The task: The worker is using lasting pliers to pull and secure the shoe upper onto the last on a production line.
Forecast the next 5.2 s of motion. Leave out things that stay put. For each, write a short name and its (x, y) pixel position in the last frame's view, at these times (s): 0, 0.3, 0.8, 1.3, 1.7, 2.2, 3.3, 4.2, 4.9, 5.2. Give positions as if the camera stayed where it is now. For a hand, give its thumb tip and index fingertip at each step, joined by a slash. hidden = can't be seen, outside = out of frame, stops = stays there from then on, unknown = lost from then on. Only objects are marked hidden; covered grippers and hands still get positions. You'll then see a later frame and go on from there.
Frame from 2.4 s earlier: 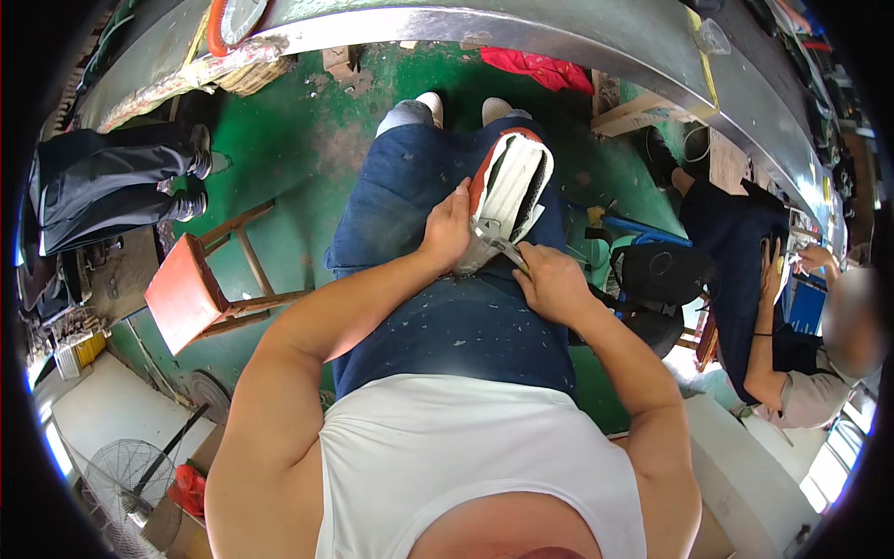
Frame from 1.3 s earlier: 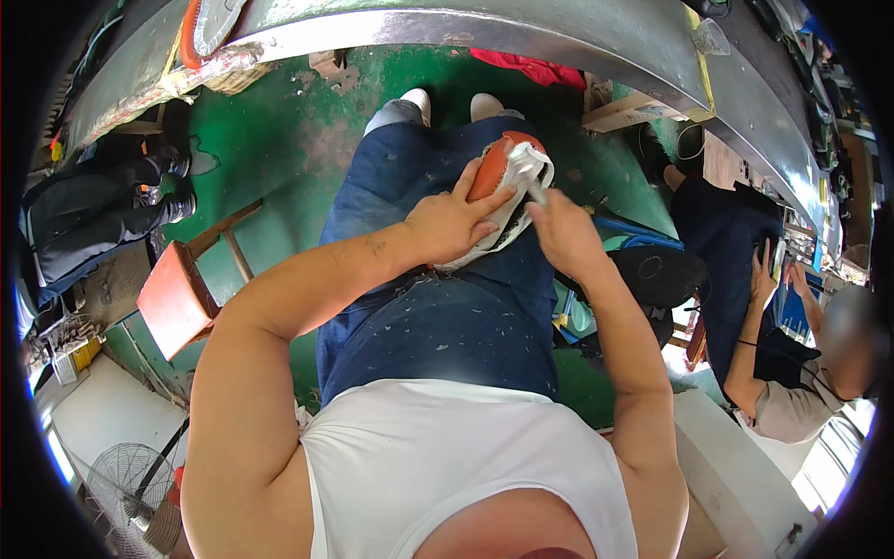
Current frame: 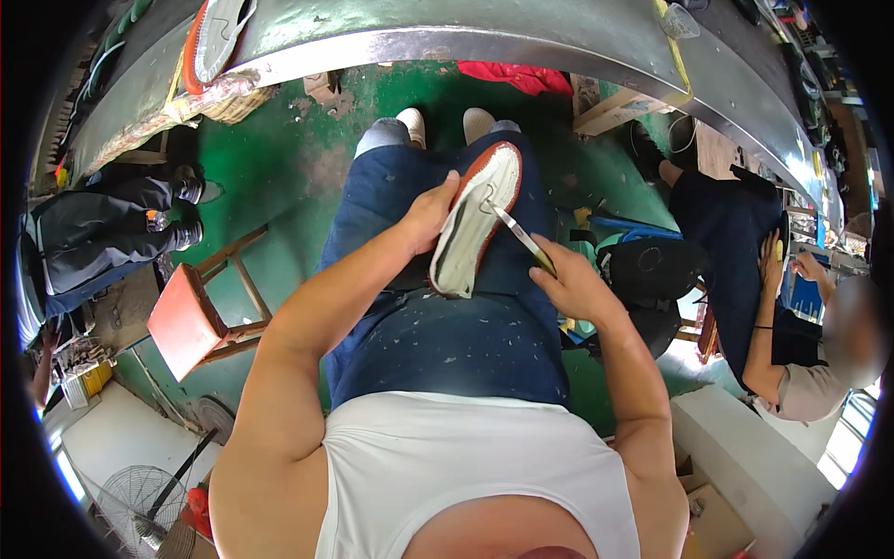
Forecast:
orange leather shoe on a green last: (476, 219) (471, 224) (472, 221) (475, 223) (466, 226) (467, 222) (479, 219) (413, 133) outside outside
orange leather shoe on a green last: (215, 38) (215, 38) (215, 38) (215, 38) (215, 38) (215, 38) (215, 38) (215, 38) (215, 38) (224, 19)
metal lasting pliers: (520, 233) (499, 224) (498, 231) (527, 206) (507, 208) (476, 255) (496, 292) (536, 231) (533, 223) (533, 220)
left hand: (457, 172)/(481, 190) (449, 193)/(469, 186) (469, 204)/(463, 169) (476, 207)/(471, 174) (475, 214)/(470, 191) (476, 208)/(477, 195) (471, 247)/(448, 198) (432, 91)/(440, 78) outside outside
right hand: (535, 270)/(535, 240) (517, 259)/(529, 247) (496, 254)/(487, 258) (528, 218)/(520, 235) (512, 233)/(524, 237) (504, 279)/(505, 256) (528, 306)/(531, 297) (540, 244)/(524, 254) (542, 232)/(521, 251) (542, 230)/(522, 247)

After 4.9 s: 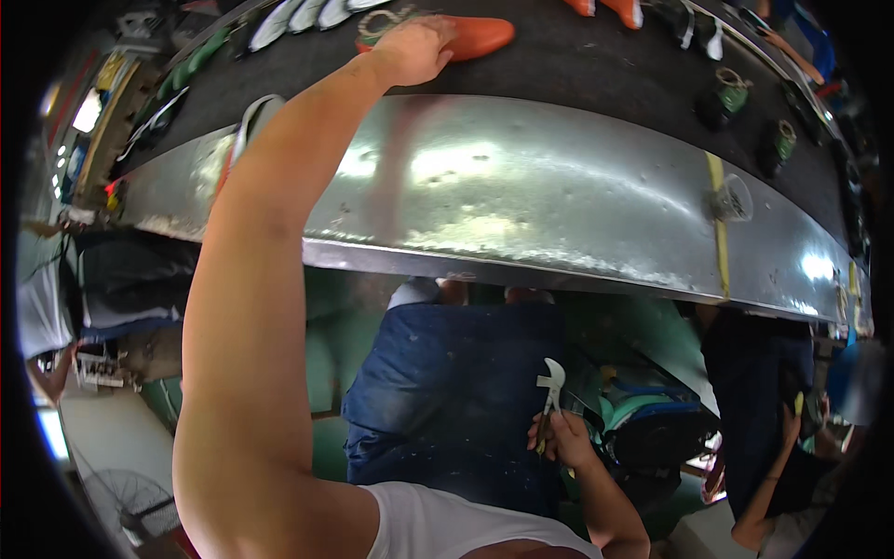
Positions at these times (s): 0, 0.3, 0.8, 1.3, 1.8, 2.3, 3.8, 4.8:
orange leather shoe on a green last: (251, 129) (257, 171) (284, 243) (436, 433) (433, 435) (423, 424) (442, 426) (446, 425)
metal lasting pliers: (552, 398) (552, 395) (546, 401) (501, 442) (475, 439) (467, 397) (491, 410) (501, 390)
left hand: (438, 48)/(441, 24) (283, 117)/(265, 109) (287, 155)/(311, 154) (451, 409)/(454, 357) (437, 392)/(443, 354) (423, 373)/(425, 346) (450, 378)/(456, 341) (453, 373)/(459, 342)
right hand: (557, 411)/(536, 420) (558, 408)/(538, 417) (549, 415)/(534, 421) (497, 476)/(494, 453) (470, 457)/(461, 446) (474, 425)/(484, 415) (483, 433)/(485, 422) (484, 436)/(497, 422)

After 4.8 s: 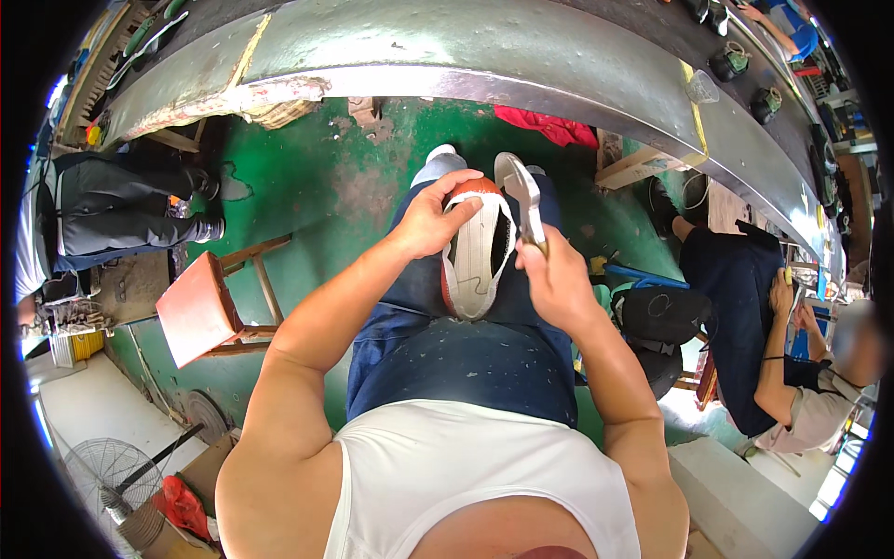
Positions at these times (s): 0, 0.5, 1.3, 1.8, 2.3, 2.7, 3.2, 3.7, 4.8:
orange leather shoe on a green last: (476, 249) (477, 247) (511, 247) (526, 242) (520, 247) (508, 244) (515, 245) (510, 241) (521, 214)
metal lasting pliers: (528, 210) (536, 228) (549, 280) (460, 327) (533, 265) (510, 275) (542, 252) (551, 243) (571, 278)
left hand: (477, 204)/(481, 177) (469, 210)/(468, 188) (488, 291)/(482, 235) (503, 302)/(507, 236) (493, 290)/(492, 230) (474, 222)/(490, 229) (500, 245)/(507, 210) (503, 249)/(516, 214) (503, 223)/(502, 153)
right hand: (516, 257)/(522, 253) (509, 259)/(530, 254) (558, 303)/(559, 277) (506, 331)/(486, 305) (566, 285)/(560, 254) (526, 303)/(531, 283) (553, 279)/(559, 257) (559, 264)/(561, 262) (554, 303)/(558, 284)

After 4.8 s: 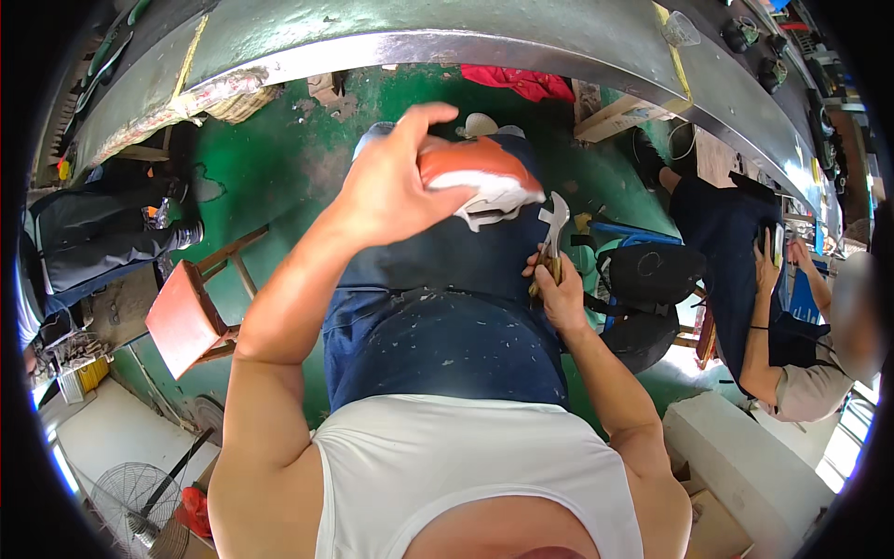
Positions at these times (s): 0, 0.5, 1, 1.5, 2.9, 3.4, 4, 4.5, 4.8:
orange leather shoe on a green last: (479, 179) (475, 226) (461, 226) (468, 224) (470, 227) (476, 220) (472, 222) (463, 215) (453, 104)
metal lasting pliers: (550, 240) (524, 238) (487, 223) (503, 238) (505, 267) (500, 292) (488, 246) (533, 221) (532, 220)
left hand: (461, 192)/(451, 114) (463, 174)/(481, 197) (451, 191)/(464, 195) (477, 188)/(475, 186) (486, 208)/(477, 191) (475, 234)/(450, 184) (469, 272)/(439, 208) (477, 188)/(459, 179) (388, 59)/(457, 64)
right hand: (534, 269)/(537, 248) (536, 272)/(535, 245) (495, 249)/(503, 242) (499, 249)/(495, 254) (516, 280)/(529, 276) (514, 312)/(531, 308) (503, 259)/(518, 264) (534, 225)/(525, 243) (529, 243)/(532, 251)

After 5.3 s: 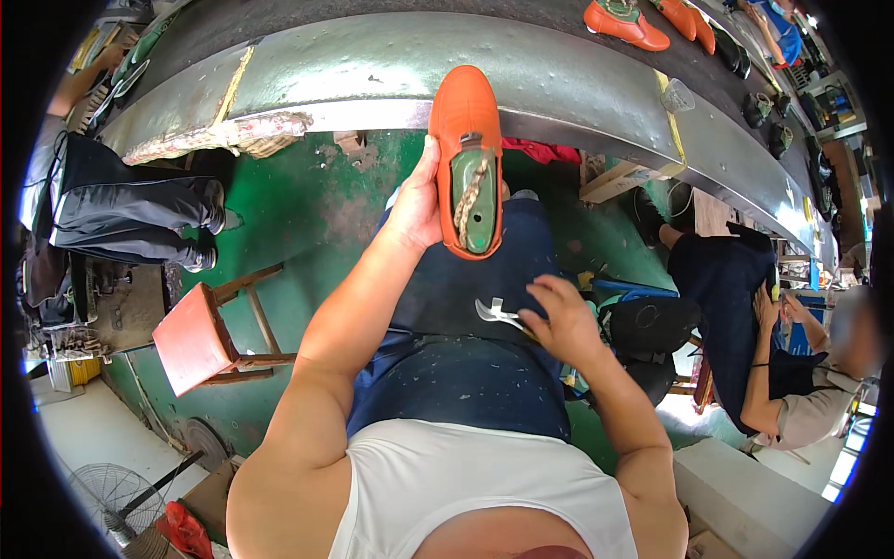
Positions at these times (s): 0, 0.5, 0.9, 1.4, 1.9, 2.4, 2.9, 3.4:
orange leather shoe on a green last: (468, 164) (476, 156) (476, 156) (478, 157) (471, 155) (475, 156) (483, 148) (503, 139)
left hand: (424, 136)/(484, 145) (443, 116)/(490, 116) (446, 126)/(488, 128) (450, 128)/(487, 129) (432, 122)/(485, 123) (438, 127)/(491, 129) (434, 118)/(484, 110) (459, 130)/(496, 129)
right hand: (525, 317)/(533, 289) (493, 204)/(523, 145) (515, 154)/(518, 149) (556, 153)/(539, 160) (498, 236)/(499, 217) (492, 240)/(509, 202) (481, 204)/(486, 148) (518, 192)/(532, 122)

